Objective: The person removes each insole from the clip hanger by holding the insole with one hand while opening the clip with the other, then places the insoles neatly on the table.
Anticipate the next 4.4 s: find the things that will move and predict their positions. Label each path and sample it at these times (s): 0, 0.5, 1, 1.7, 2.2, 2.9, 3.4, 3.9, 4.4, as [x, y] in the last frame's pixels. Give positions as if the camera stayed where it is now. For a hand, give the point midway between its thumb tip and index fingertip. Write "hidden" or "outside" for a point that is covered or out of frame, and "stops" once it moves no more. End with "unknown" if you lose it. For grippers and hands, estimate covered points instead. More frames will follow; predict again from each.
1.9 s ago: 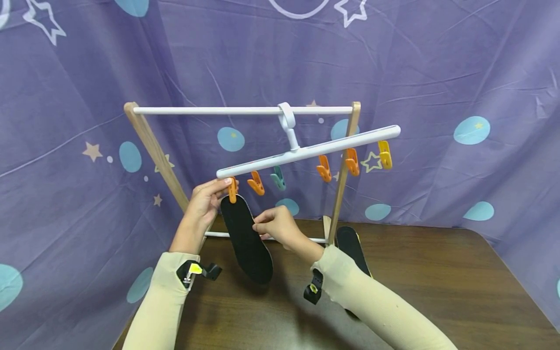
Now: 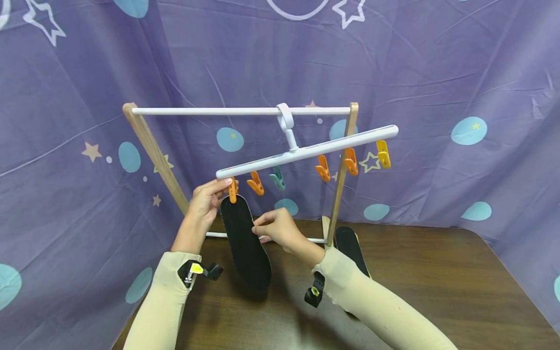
black insole: [245, 241] [246, 242] [247, 242] [252, 244] [255, 247] [261, 248] [272, 244] [287, 242] [305, 241]
left hand: [224, 180] [225, 180] [225, 180] [224, 179] [224, 179] [222, 178] [220, 177] [215, 175] [215, 173]
right hand: [246, 230] [246, 231] [248, 231] [253, 233] [256, 235] [263, 235] [274, 232] [289, 230] [308, 227]

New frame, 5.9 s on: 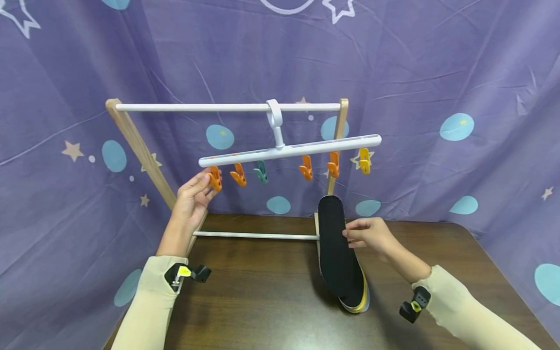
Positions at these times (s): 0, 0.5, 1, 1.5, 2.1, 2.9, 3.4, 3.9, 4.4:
black insole: [338, 248] [341, 250] [344, 249] [346, 250] [346, 254] [347, 258] stops
right hand: [337, 231] [341, 234] [345, 233] [346, 234] [347, 240] [347, 244] [347, 246] stops

